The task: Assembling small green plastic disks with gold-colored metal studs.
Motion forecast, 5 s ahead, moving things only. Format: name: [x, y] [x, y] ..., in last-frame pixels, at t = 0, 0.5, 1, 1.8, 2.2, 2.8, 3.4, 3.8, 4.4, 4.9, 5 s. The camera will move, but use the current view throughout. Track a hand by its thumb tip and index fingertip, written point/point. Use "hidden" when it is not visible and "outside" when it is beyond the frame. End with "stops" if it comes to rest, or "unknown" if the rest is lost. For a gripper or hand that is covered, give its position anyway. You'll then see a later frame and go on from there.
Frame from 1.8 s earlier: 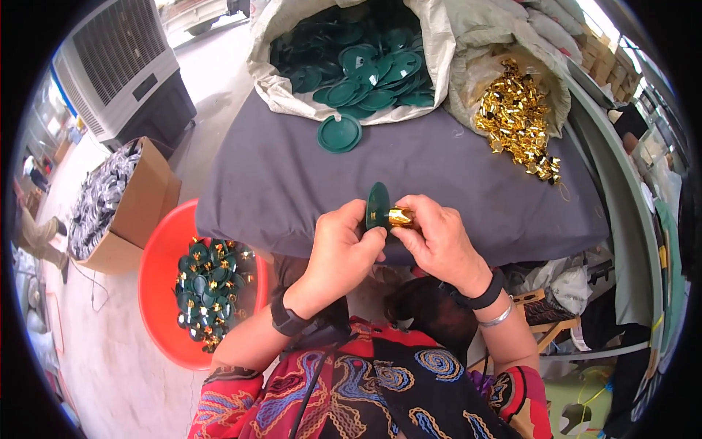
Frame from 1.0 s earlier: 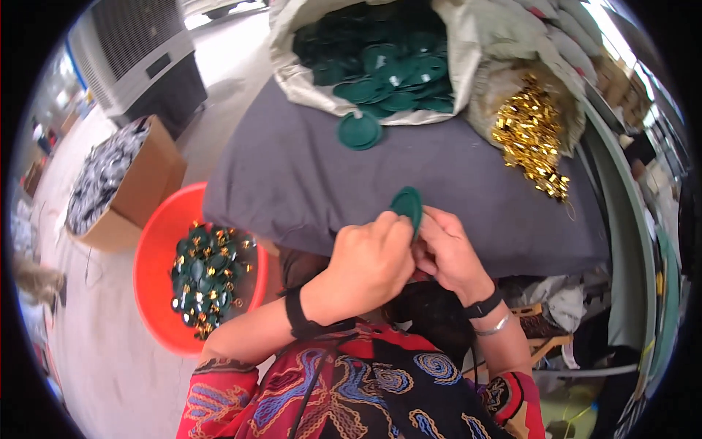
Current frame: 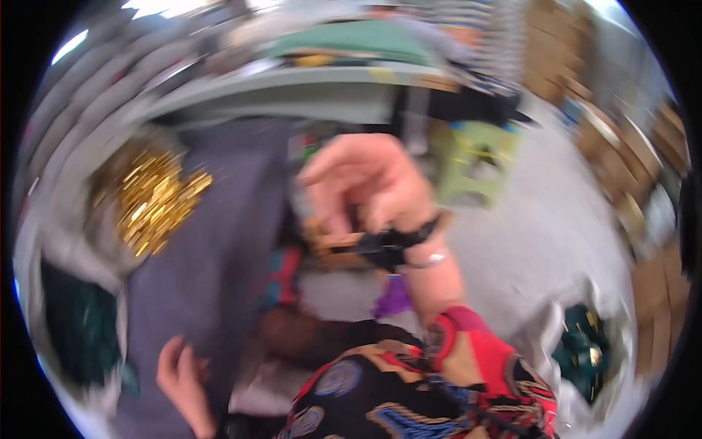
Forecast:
green plastic disk: [129, 379] [129, 379] [140, 380] [162, 382] [149, 369] [154, 374] [152, 385] [154, 386] [149, 393] [161, 403] [162, 401]
gold metal stud: hidden hidden hidden [176, 316] [170, 353] [176, 368] [165, 326] [165, 322] [165, 315] stops
left hand: [187, 351]/[182, 340] [149, 409]/[145, 401] [145, 358]/[137, 363] [166, 382]/[164, 373] [154, 372]/[148, 362] [167, 366]/[158, 365] [165, 375]/[153, 371] [166, 375]/[156, 372] [163, 383]/[152, 380] [169, 403]/[166, 396] [171, 401]/[166, 393]
right hand: [372, 229]/[312, 176] [166, 234]/[156, 225] [169, 207]/[168, 208] [180, 315]/[176, 313] [181, 353]/[171, 349] [187, 369]/[171, 364] [178, 330]/[163, 324] [180, 348]/[155, 337] [174, 381]/[164, 381] [179, 387]/[163, 384] [180, 385]/[163, 381]

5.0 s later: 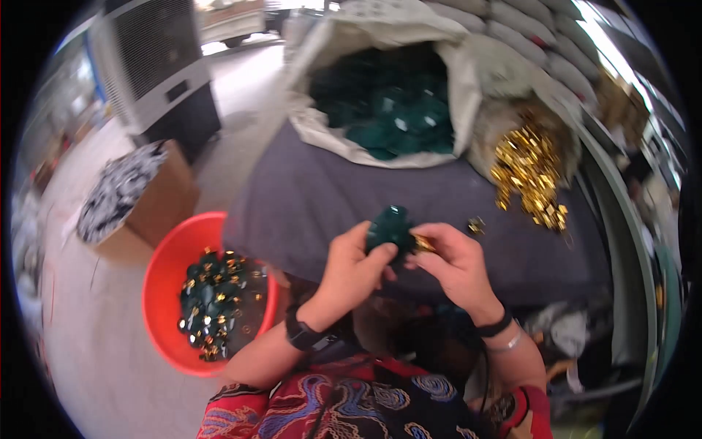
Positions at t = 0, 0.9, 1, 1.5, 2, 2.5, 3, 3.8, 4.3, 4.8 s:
green plastic disk: [391, 233] [407, 250] [410, 251] [422, 245] [417, 239] hidden hidden hidden hidden hidden
gold metal stud: [475, 226] [475, 226] [475, 226] [475, 226] [475, 226] [475, 226] [475, 236] [445, 253] [446, 263] [443, 266]
gold metal stud: [422, 244] [423, 260] [422, 262] [423, 263] [426, 251] hidden hidden hidden hidden hidden
left hand: [392, 245]/[396, 236] [404, 277]/[403, 266] [404, 279]/[406, 268] [410, 268]/[411, 261] [415, 254]/[415, 251] [206, 190]/[219, 177] [372, 146]/[372, 144] [423, 250]/[428, 243] [421, 263]/[424, 253] [418, 270]/[419, 262]
right hand: [419, 259]/[415, 235] [423, 274]/[429, 246] [422, 274]/[426, 248] [425, 260]/[419, 259] [433, 247]/[428, 247] [491, 234]/[494, 213] [476, 242]/[477, 230] [441, 265]/[441, 241] [443, 274]/[447, 250] [439, 279]/[444, 253]

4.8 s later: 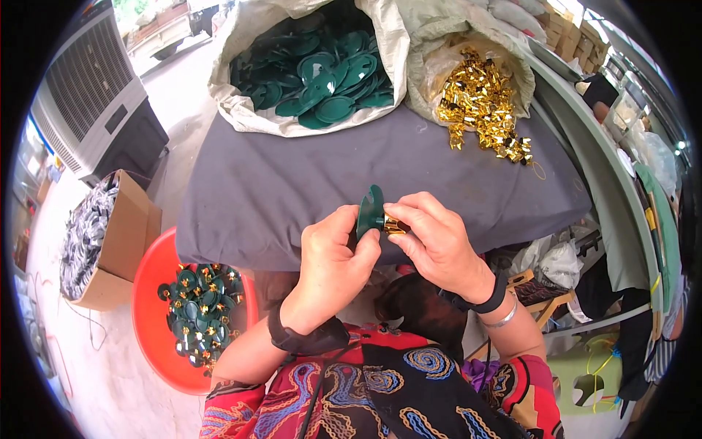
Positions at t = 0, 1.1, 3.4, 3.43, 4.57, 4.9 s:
green plastic disk: hidden hidden [335, 114] [335, 114] [366, 199] [378, 210]
gold metal stud: hidden hidden [455, 131] [455, 131] [398, 204] [401, 218]
left hand: [371, 235]/[370, 226] [123, 260]/[114, 249] [134, 234]/[130, 217] [146, 214]/[142, 195] [364, 215]/[364, 216] [378, 229]/[379, 220]
right hand: [396, 239]/[393, 211] [450, 149]/[449, 134] [452, 141]/[451, 122] [450, 140]/[449, 122] [392, 220]/[395, 194] [399, 231]/[403, 207]

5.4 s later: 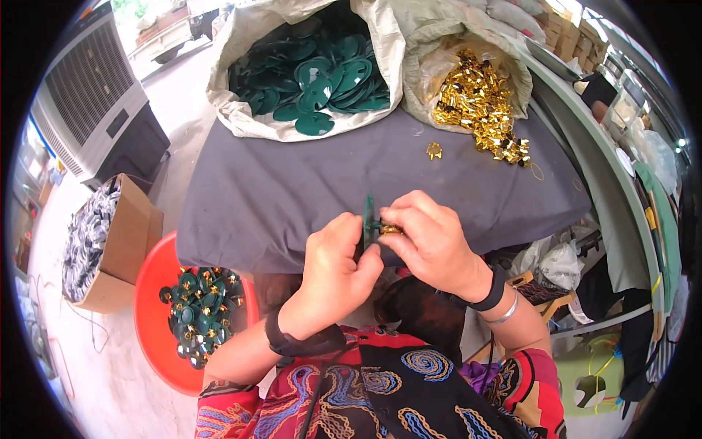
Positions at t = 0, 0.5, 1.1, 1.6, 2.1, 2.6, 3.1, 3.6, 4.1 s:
green plastic disk: [369, 223] [360, 223] [366, 224] [644, 311] hidden hidden hidden hidden hidden
gold metal stud: [389, 229] [373, 235] [382, 221] hidden hidden hidden hidden hidden hidden
green plastic disk: [315, 124] [315, 124] [315, 124] [315, 124] [315, 124] [315, 124] [318, 129] [335, 153] [368, 209]
gold metal stud: [434, 150] [434, 150] [434, 150] [434, 150] [434, 150] [433, 148] [439, 170] [420, 168] [397, 216]
left hand: [371, 249]/[367, 240] [357, 251]/[365, 232] [371, 250]/[373, 239] [419, 203]/[431, 182] [372, 179]/[379, 157] [277, 101]/[277, 90] [320, 127]/[305, 123] [336, 163]/[333, 156] [367, 228]/[368, 214]
right hand: [384, 239]/[390, 217] [370, 221]/[371, 220] [375, 230]/[379, 214] [639, 334]/[645, 312] [588, 207]/[575, 191] [431, 159]/[428, 141] [434, 183]/[431, 171] [420, 180]/[413, 164] [400, 227]/[391, 203]

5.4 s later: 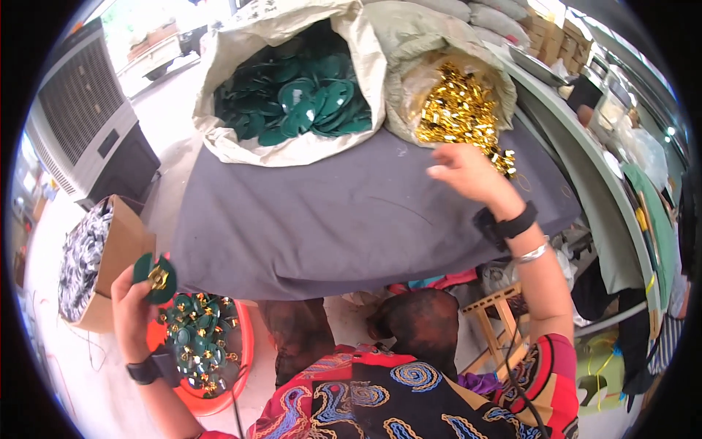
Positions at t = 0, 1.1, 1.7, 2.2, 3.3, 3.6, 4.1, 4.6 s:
green plastic disk: hidden hidden hidden hidden [345, 239] [269, 242] hidden hidden
gold metal stud: hidden [439, 177] [426, 207] [419, 215] [359, 256] [285, 261] hidden hidden
green plastic disk: hidden hidden hidden hidden hidden [278, 136] [278, 136] [293, 166]
gold metal stud: hidden hidden hidden hidden hidden hidden [455, 160] [450, 187]
left hand: [149, 285]/[155, 269] [293, 130]/[296, 114] [326, 158]/[328, 140] [304, 162]/[300, 154] [345, 275]/[342, 242] [253, 269]/[255, 237] [146, 250]/[145, 228] [298, 142]/[287, 135]
right hand: [427, 173]/[432, 159] [441, 187]/[434, 171] [431, 213]/[421, 198] [419, 224]/[410, 205] [359, 263]/[354, 250] [341, 257]/[333, 246] [450, 168]/[452, 155] [452, 196]/[453, 183]

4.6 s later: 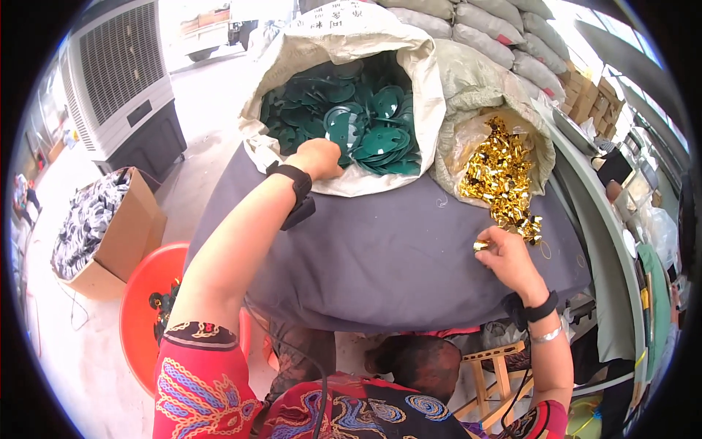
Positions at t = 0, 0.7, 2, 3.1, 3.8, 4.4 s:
green plastic disk: [341, 199] [375, 285] hidden hidden hidden hidden
gold metal stud: [480, 246] [396, 290] hidden hidden hidden hidden
green plastic disk: hidden hidden hidden [390, 151] [385, 279] [395, 286]
gold metal stud: hidden hidden [536, 229] [501, 236] [406, 296] hidden
left hand: [341, 168]/[330, 158] [376, 302]/[388, 286] [135, 284]/[137, 279] [388, 165]/[373, 141] [381, 299]/[385, 276] [400, 324]/[392, 302]
right hand: [480, 255]/[483, 242] [396, 300]/[396, 276] [534, 242]/[539, 230] [496, 248]/[503, 234] [403, 306]/[413, 281] [405, 302]/[397, 291]

